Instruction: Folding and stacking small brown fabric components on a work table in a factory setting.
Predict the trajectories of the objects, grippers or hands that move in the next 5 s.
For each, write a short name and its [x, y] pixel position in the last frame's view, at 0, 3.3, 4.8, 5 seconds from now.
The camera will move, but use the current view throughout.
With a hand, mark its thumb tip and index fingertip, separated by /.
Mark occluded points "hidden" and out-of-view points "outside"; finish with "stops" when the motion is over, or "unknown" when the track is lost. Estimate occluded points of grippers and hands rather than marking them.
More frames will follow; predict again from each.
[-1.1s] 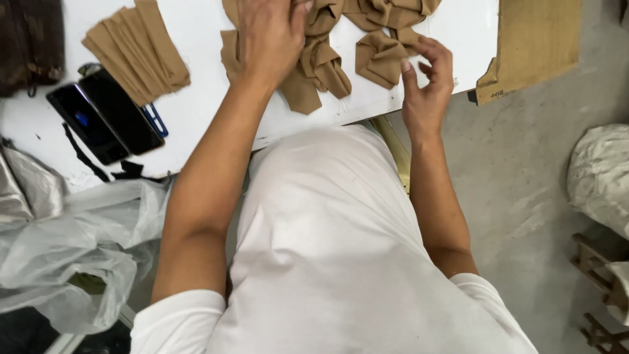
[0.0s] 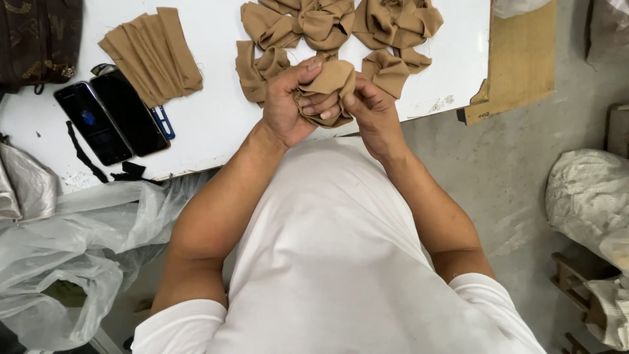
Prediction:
brown fabric cuff: hidden [312, 30] [297, 81] [300, 78]
left hand: [319, 68]/[310, 84] outside/[182, 2] [287, 49]/[292, 62] [299, 93]/[294, 57]
right hand: [350, 94]/[342, 88] [305, 80]/[312, 68] [321, 82]/[319, 70] [336, 81]/[336, 75]

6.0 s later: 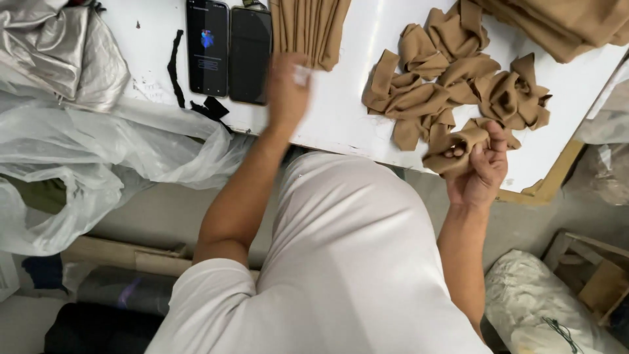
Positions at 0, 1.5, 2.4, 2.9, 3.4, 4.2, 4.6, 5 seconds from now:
brown fabric cuff: [456, 150] [431, 135] [412, 155] [398, 150] [406, 141] [435, 132] [467, 138] [437, 138]
left hand: [305, 75]/[306, 60] [263, 47]/[222, 28] [394, 155]/[400, 158] [363, 101]/[365, 98] [256, 41]/[212, 31] [402, 117]/[409, 118] [451, 151]/[448, 117] [435, 102]/[445, 92]
right hand: [476, 146]/[493, 127] [453, 136]/[462, 120] [445, 159]/[451, 136] [434, 143]/[429, 138] [432, 131]/[428, 127] [489, 138]/[478, 138] [509, 150]/[501, 157] [438, 180]/[444, 165]

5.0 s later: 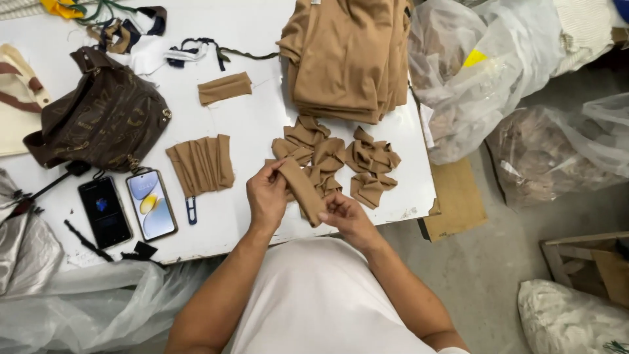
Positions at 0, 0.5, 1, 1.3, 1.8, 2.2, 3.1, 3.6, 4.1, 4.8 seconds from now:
brown fabric cuff: [303, 191] [310, 188] [314, 174] [297, 161] [235, 101] [225, 99] hidden hidden hidden hidden
brown fabric cuff: hidden hidden hidden hidden hidden hidden [298, 178] [309, 160] [303, 178] [301, 157]
left hand: [284, 169]/[287, 161] [278, 172]/[276, 170] [285, 193]/[299, 187] [276, 173]/[271, 176] [216, 109]/[210, 103] [203, 102]/[193, 102] [282, 159]/[280, 161] [296, 156]/[295, 159] [289, 152]/[292, 161] [265, 135]/[270, 141]
right hand: [319, 218]/[319, 206] [342, 209]/[346, 197] [341, 171]/[346, 155] [323, 157]/[324, 138] [256, 92]/[259, 95] [247, 92]/[256, 82] [391, 178]/[388, 181] [359, 168]/[353, 166] [333, 184]/[317, 173] [331, 152]/[322, 144]

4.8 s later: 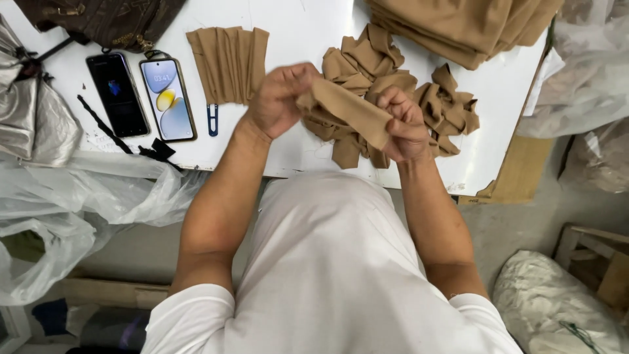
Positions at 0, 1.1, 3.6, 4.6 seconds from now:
brown fabric cuff: [349, 113] outside outside hidden
brown fabric cuff: hidden hidden [294, 42] [334, 109]
left hand: [309, 79]/[313, 87] outside outside [322, 107]/[325, 103]
right hand: [391, 125]/[383, 105] outside outside [405, 154]/[410, 147]

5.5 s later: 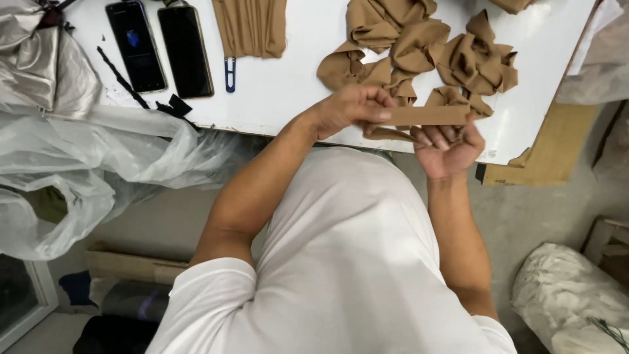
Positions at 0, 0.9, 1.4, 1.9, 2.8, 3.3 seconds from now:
brown fabric cuff: [418, 119] [345, 54] outside outside hidden hidden
brown fabric cuff: hidden hidden hidden [327, 40] [358, 76] [348, 85]
left hand: [393, 115]/[392, 109] [311, 45]/[312, 42] outside unknown
right hand: [475, 111]/[462, 133] [383, 68]/[389, 69] outside outside [402, 95]/[376, 78] [360, 108]/[389, 69]

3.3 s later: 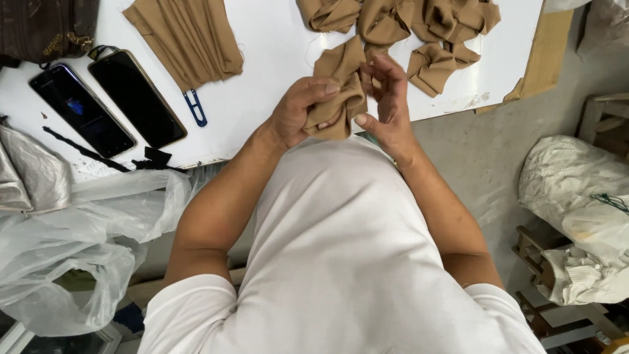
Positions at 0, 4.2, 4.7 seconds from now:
brown fabric cuff: [384, 22] hidden [464, 136]
right hand: [355, 118]/[372, 64] [422, 107]/[427, 102] [429, 120]/[443, 91]

